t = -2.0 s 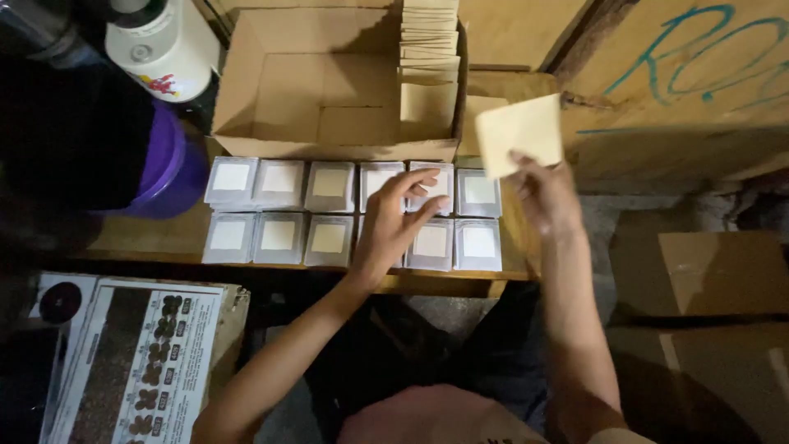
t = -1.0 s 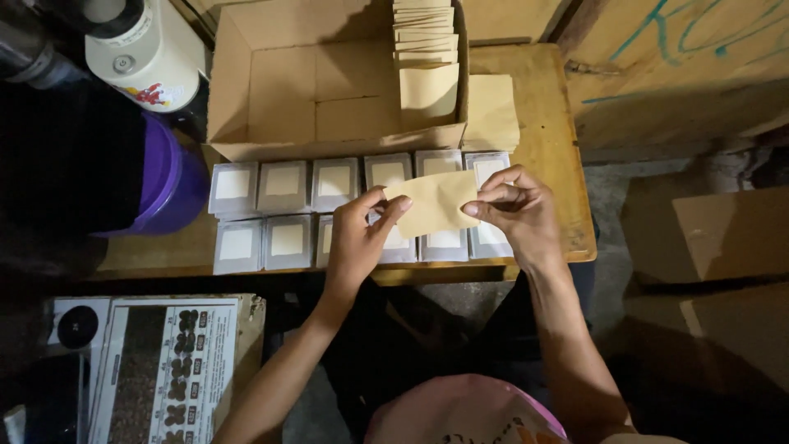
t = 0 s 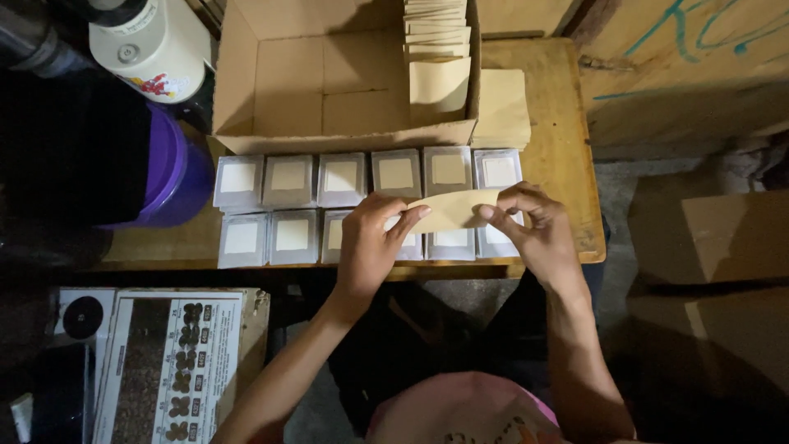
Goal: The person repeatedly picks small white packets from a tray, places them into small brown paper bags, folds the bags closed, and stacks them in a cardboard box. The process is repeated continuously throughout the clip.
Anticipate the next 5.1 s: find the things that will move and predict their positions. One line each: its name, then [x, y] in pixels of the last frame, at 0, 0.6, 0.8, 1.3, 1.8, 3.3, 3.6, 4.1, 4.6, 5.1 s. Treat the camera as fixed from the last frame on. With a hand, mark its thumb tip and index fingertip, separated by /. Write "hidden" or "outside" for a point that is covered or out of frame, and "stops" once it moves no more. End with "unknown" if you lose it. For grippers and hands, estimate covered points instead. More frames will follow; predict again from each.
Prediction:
small brown paper bag: [451, 210] [459, 212] [465, 211] [462, 217] [422, 211] [402, 202] [406, 202] [402, 202] [402, 203] [410, 210]
small white packet: [496, 238] [496, 238] [496, 238] [496, 238] [496, 238] [496, 238] [499, 228] [512, 232] [471, 229] [457, 232]
left hand: [429, 210]/[406, 229] [426, 220]/[414, 229] [432, 219]/[422, 218] [424, 212]/[428, 211] [420, 213]/[372, 164] [407, 197]/[367, 163] [411, 197]/[371, 165] [407, 195]/[369, 166] [408, 197]/[369, 168] [434, 216]/[374, 173]
right hand: [471, 212]/[482, 221] [493, 210]/[489, 210] [498, 213]/[493, 216] [493, 218]/[494, 228] [443, 247]/[448, 242] [490, 223]/[494, 211] [498, 244]/[534, 215] [515, 241]/[526, 233] [466, 239]/[477, 230] [448, 234]/[451, 229]

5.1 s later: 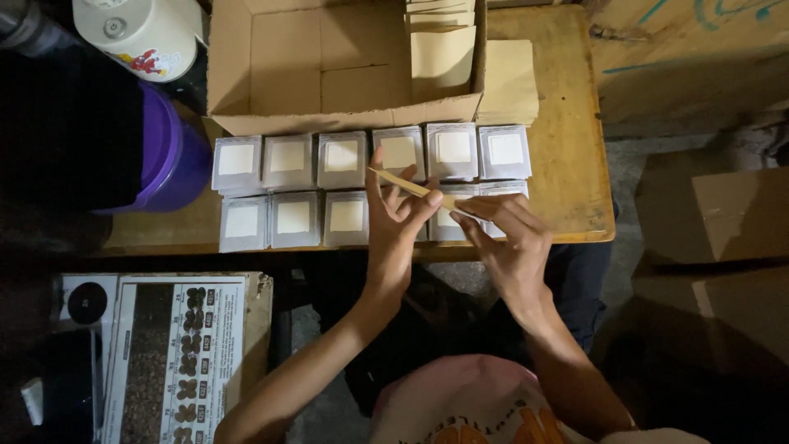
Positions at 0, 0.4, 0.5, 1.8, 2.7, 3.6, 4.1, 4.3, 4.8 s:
small brown paper bag: [414, 189] [410, 186] [413, 190] [447, 209] [444, 51] [443, 72] stops
small brown paper bag: [509, 76] [509, 76] [509, 76] [509, 76] [509, 76] [510, 82] [534, 67] [579, 58] [504, 146]
left hand: [440, 195]/[376, 151] [422, 182]/[362, 151] [427, 189]/[377, 158] [435, 192]/[435, 187] [415, 23]/[413, 13] [400, 73]/[402, 62] [414, 126]/[417, 113] [449, 143]/[453, 125] [455, 153]/[451, 149]
right hand: [454, 214]/[458, 207] [456, 215]/[471, 181] [454, 212]/[476, 180] [463, 204]/[478, 179] [496, 13]/outside [522, 70]/[544, 53] [550, 74]/[566, 68] [575, 79]/[582, 73] [554, 141]/[562, 133]

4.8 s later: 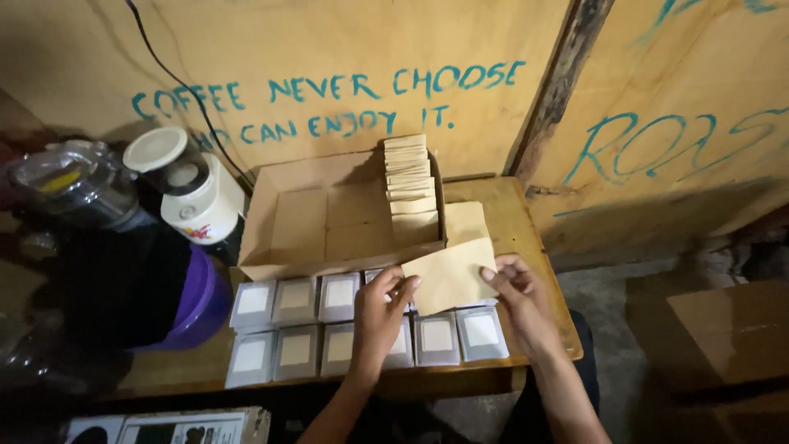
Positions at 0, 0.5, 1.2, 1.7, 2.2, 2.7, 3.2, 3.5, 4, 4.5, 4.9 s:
small brown paper bag: [450, 275] [436, 283] [423, 292] [428, 292] [432, 298] [441, 292] [405, 298] [397, 296] [377, 289] [393, 298] [417, 297]
left hand: [417, 282]/[415, 279] [401, 283]/[394, 281] [385, 286]/[381, 289] [395, 289]/[387, 294] [395, 290]/[392, 290] [410, 300]/[401, 296] [402, 296]/[368, 261] [397, 292]/[356, 263] [404, 291]/[354, 268] [417, 299]/[367, 271] [386, 280]/[389, 285]
right hand: [482, 269]/[488, 264] [476, 284]/[489, 248] [454, 293]/[471, 279] [464, 291]/[469, 291] [455, 308]/[460, 298] [463, 300]/[457, 294] [430, 336]/[425, 312] [419, 340]/[416, 312] [457, 326]/[451, 318] [428, 320]/[437, 311] [446, 306]/[466, 302]

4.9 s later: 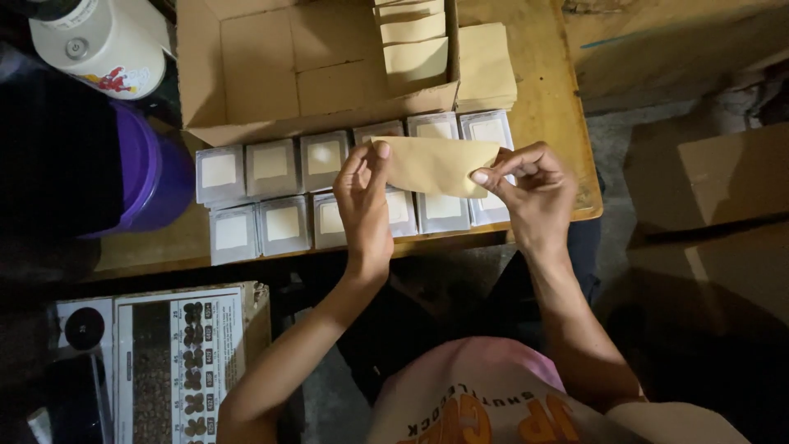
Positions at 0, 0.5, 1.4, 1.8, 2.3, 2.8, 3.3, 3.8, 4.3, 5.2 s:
small brown paper bag: [434, 165] [433, 165] [450, 163] [457, 162] [469, 168] [448, 157] [410, 161] [394, 153] stops
small white packet: [493, 199] [493, 199] [493, 199] [493, 199] [493, 199] [493, 199] [493, 199] [493, 199] [495, 194] [510, 182]
left hand: [392, 144]/[397, 150] [390, 146]/[392, 148] [406, 169]/[406, 161] [411, 159]/[421, 149] [413, 161]/[427, 157] [417, 142]/[356, 140] [447, 179]/[365, 133] [424, 156]/[349, 126] [422, 146]/[344, 121] [413, 148]/[345, 129]
right hand: [471, 175]/[500, 169] [460, 187]/[477, 165] [486, 180]/[481, 174] [496, 169]/[480, 165] [510, 170]/[486, 157] [469, 226]/[466, 168] [434, 242]/[431, 177] [484, 184]/[483, 169] [500, 213]/[531, 176] [506, 196]/[527, 178]

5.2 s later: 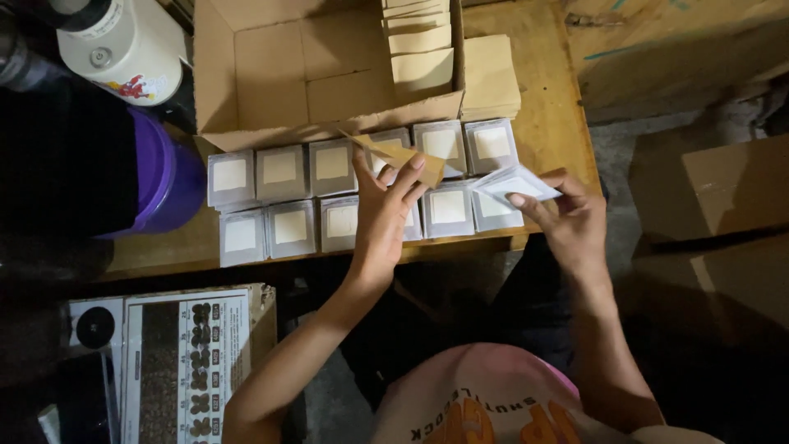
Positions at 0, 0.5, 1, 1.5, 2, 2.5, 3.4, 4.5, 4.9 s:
small brown paper bag: [397, 157] [403, 161] [403, 164] [407, 168] [428, 172] [435, 161] [425, 65] stops
small white packet: [514, 189] [476, 191] [459, 189] hidden hidden hidden hidden hidden hidden
small brown paper bag: [489, 73] [489, 73] [489, 73] [489, 73] [489, 73] [489, 73] [489, 73] [495, 76] [552, 42]
left hand: [420, 153]/[354, 136] [426, 156]/[355, 136] [433, 160]/[356, 143] [430, 168]/[364, 147] [426, 166]/[389, 118] [398, 152]/[397, 146] [390, 66]/[399, 52] [390, 101]/[390, 74] [468, 134]/[449, 108]
right hand: [510, 202]/[531, 184] [462, 196]/[468, 181] [449, 197]/[459, 177] [455, 193]/[452, 180] [470, 171]/[481, 157] [471, 153]/[489, 142] [462, 56]/[460, 50] [511, 75]/[534, 64] [543, 77]/[552, 60]

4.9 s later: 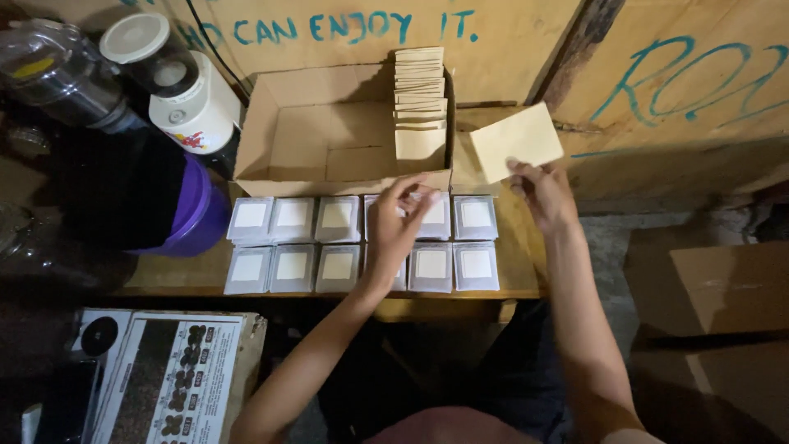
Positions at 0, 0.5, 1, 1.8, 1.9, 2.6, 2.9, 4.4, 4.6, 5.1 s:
small brown paper bag: [517, 142] [440, 202] [411, 204] [398, 215] [398, 217] [397, 214] [403, 220] [380, 215] [381, 217] [368, 211]
left hand: [438, 199]/[427, 179] [410, 205]/[406, 212] [383, 209]/[368, 218] [363, 211]/[357, 218] [361, 211]/[357, 218] [365, 206]/[363, 213] [364, 204]/[369, 214] [394, 224]/[344, 181] [401, 224]/[341, 184] [385, 211]/[330, 183]
right hand: [510, 166]/[519, 155] [476, 198]/[483, 191] [442, 201]/[450, 189] [433, 220]/[454, 214] [434, 223]/[452, 212] [441, 219]/[438, 220] [447, 226]/[435, 231] [399, 260]/[393, 228] [398, 264]/[391, 229] [413, 246]/[410, 225]

